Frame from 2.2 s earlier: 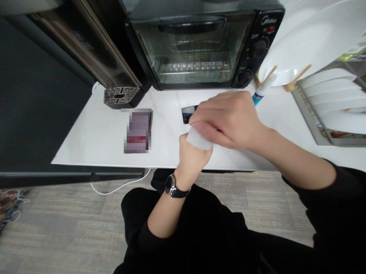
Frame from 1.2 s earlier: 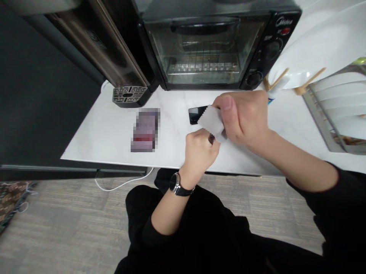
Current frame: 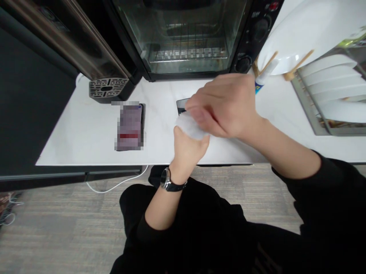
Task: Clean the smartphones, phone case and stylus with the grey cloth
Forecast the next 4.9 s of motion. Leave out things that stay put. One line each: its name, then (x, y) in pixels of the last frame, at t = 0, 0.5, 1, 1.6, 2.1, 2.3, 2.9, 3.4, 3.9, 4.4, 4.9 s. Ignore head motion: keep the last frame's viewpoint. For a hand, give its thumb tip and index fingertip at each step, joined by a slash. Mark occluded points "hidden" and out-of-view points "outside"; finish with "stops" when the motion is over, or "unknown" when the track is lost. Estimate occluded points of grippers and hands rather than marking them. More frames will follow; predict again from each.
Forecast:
grey cleaning cloth: (190, 125) (208, 113) (219, 102) (232, 88) (229, 91) (224, 95) (222, 100) (216, 99) (219, 100) (226, 90) (243, 74)
translucent black-edged phone case: hidden (205, 132) (207, 137) (216, 118) (211, 118) (213, 123) (210, 126) (212, 126) (213, 128) (209, 114) (207, 117)
left hand: (207, 125)/(202, 126) (205, 132)/(203, 142) (209, 130)/(205, 140) (219, 121)/(216, 132) (218, 121)/(216, 123) (220, 125)/(217, 123) (216, 126)/(207, 109) (217, 127)/(210, 110) (218, 129)/(212, 111) (204, 123)/(193, 107) (197, 129)/(196, 117)
right hand: (178, 110)/(187, 119) (208, 82)/(206, 118) unknown

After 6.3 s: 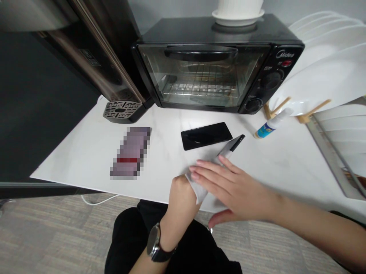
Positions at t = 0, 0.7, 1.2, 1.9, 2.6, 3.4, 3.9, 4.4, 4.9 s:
grey cleaning cloth: (200, 183) (230, 147) (221, 165) (230, 149) (212, 174) (205, 176) (204, 179) (203, 180) (212, 173)
translucent black-edged phone case: (222, 156) (218, 164) (210, 169) (213, 165) (218, 159) (217, 157) (215, 156) (215, 159) (214, 161)
left hand: (200, 179)/(204, 184) (205, 174)/(214, 165) (203, 174)/(210, 167) (205, 172)/(209, 167) (200, 176)/(206, 178) stops
right hand: (208, 216)/(197, 165) (217, 171)/(216, 140) (210, 179)/(208, 145) (212, 168)/(213, 137) (214, 203)/(203, 147) (204, 210)/(194, 161) (203, 211)/(193, 160) (202, 207)/(192, 165) (205, 194)/(200, 153)

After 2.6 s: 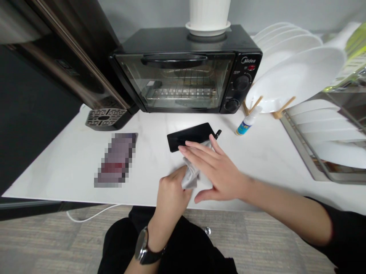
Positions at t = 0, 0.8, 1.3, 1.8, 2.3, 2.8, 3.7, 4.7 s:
grey cleaning cloth: (193, 172) (188, 176) (187, 179) (187, 179) (195, 172) (189, 175) (190, 175) (205, 149)
translucent black-edged phone case: (203, 158) (202, 157) (201, 156) (200, 159) (199, 161) (201, 158) (201, 157) (194, 165)
right hand: (195, 200)/(183, 148) (189, 208)/(177, 162) (187, 209)/(176, 161) (186, 205)/(175, 166) (189, 193)/(183, 154) (190, 201)/(179, 158) (192, 194)/(180, 158) (194, 168)/(196, 131)

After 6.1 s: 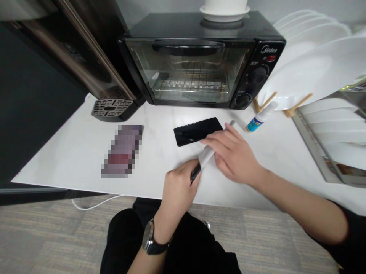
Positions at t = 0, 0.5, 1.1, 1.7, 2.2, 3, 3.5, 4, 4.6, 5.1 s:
grey cleaning cloth: (207, 155) (210, 167) (218, 155) (213, 155) (218, 153) (207, 158) (198, 167) (214, 169) (220, 149) (213, 155)
translucent black-edged phone case: (199, 167) (182, 162) (220, 188) (205, 183) (199, 174) (200, 166) (191, 167) (210, 176) (212, 156) (194, 171)
left hand: (198, 168)/(202, 165) (176, 154)/(167, 147) (210, 161)/(196, 136) (202, 177)/(199, 154) (196, 167)/(191, 151) (197, 166)/(198, 163) (197, 169)/(199, 167) (196, 153)/(191, 146) (206, 171)/(199, 158) (180, 175)/(180, 158)
right hand: (213, 158)/(199, 146) (204, 157)/(215, 162) (215, 141)/(211, 146) (212, 140)/(205, 140) (211, 138)/(227, 150) (210, 156)/(198, 151) (210, 163)/(206, 164) (205, 153)/(224, 165) (223, 130)/(230, 145) (210, 141)/(218, 152)

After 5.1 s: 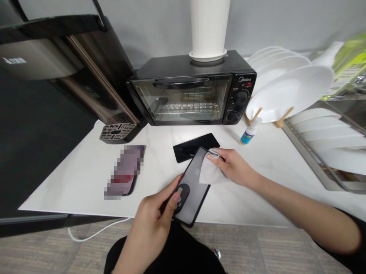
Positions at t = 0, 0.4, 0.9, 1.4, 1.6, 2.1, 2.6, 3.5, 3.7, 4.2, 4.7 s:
grey cleaning cloth: (210, 170) (212, 167) (212, 166) (207, 169) (208, 161) (218, 150) (211, 163) (214, 165) (224, 166) (218, 165) (222, 164)
translucent black-edged phone case: (193, 187) (195, 187) (192, 192) (189, 192) (190, 186) (190, 165) (209, 179) (207, 179) (207, 180) (205, 181) (206, 183)
left hand: (180, 192)/(180, 174) (182, 187)/(183, 171) (181, 185)/(183, 171) (176, 184)/(180, 173) (177, 178)/(174, 166) (179, 180)/(179, 171) (194, 202)/(201, 178) (203, 203)/(191, 164) stops
right hand: (206, 156)/(215, 166) (209, 150)/(215, 165) (214, 152)/(212, 140) (206, 161)/(217, 169) (209, 151)/(212, 166) (220, 145)/(210, 144) (222, 156)/(214, 156) (217, 188)/(201, 168) (233, 173)/(220, 162) (208, 197)/(204, 170) (208, 201)/(205, 170)

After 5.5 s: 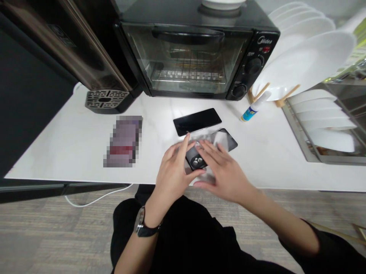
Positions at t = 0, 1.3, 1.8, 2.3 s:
grey cleaning cloth: (213, 141) (250, 150) (244, 149) (221, 154)
translucent black-edged phone case: (209, 151) (215, 148) (207, 172) (203, 160)
left hand: (201, 169)/(190, 131) (200, 161)/(187, 139) (204, 159)/(202, 144) (206, 179)/(197, 149)
right hand: (195, 183)/(198, 147) (229, 155)/(231, 158) (250, 146)/(239, 139) (219, 175)/(212, 158)

